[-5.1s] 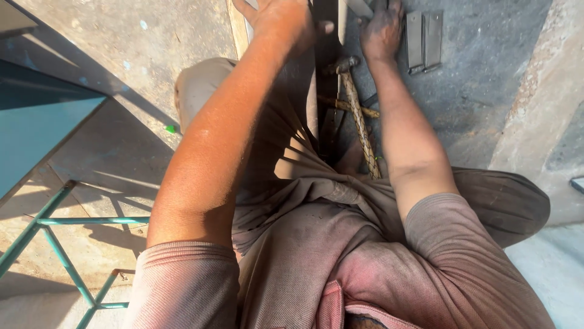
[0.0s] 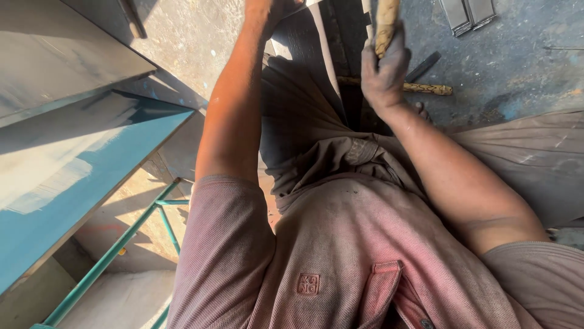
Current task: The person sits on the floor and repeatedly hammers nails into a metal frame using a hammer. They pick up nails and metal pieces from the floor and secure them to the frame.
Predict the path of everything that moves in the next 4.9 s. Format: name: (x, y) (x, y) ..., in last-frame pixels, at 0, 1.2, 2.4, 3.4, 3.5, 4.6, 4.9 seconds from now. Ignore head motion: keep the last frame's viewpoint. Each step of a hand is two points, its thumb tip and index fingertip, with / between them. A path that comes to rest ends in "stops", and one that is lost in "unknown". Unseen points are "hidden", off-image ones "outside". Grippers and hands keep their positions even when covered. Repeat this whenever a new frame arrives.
ball-peen hammer with wooden handle: (386, 23) (366, 42) (450, 1) outside outside outside outside
right hand: (370, 43)/(379, 27) (358, 57)/(369, 45) (416, 12)/(431, 6) (399, 19)/(412, 6) (394, 22)/(410, 4) (372, 25)/outside (379, 28)/outside

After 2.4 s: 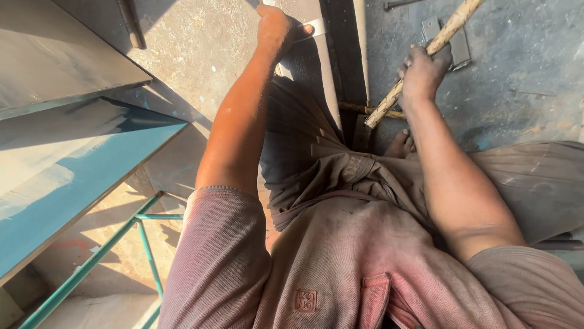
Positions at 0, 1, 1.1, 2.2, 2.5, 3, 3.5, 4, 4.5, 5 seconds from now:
ball-peen hammer with wooden handle: (435, 46) (424, 30) (422, 32) (367, 34) (374, 27) (369, 42) (379, 30) (389, 87) (383, 89) (370, 73)
small flat metal strip: (313, 27) (324, 21) (324, 21) (324, 16) (323, 15) (321, 17) (319, 15) (319, 18) (320, 24) (322, 26)
left hand: (311, 24)/(268, 13) (325, 20)/(295, 14) (324, 18)/(290, 12) (317, 8)/(298, 8) (317, 12)/(299, 12) (319, 14)/(285, 11) (316, 11)/outside (307, 18)/(314, 4) (309, 18)/(314, 8) (309, 18)/(315, 17)
right hand: (407, 51)/(419, 48) (392, 56)/(403, 46) (388, 58)/(402, 45) (370, 59)/(387, 32) (376, 62)/(391, 37) (378, 68)/(392, 46) (374, 61)/(389, 40) (376, 94)/(386, 93) (367, 95)/(373, 95) (358, 92)/(370, 71)

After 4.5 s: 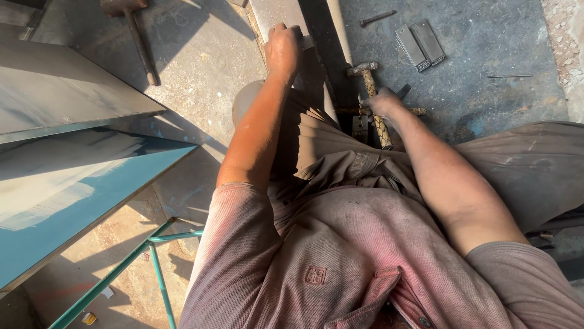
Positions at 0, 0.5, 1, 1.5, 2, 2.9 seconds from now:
ball-peen hammer with wooden handle: (372, 94) (357, 77) (403, 50) (400, 54) (384, 49) (364, 74)
right hand: (358, 101)/(364, 101) (348, 95)/(357, 76) (379, 67)/(398, 41) (381, 69)/(385, 61) (367, 69)/(370, 58) (351, 83)/(351, 83)

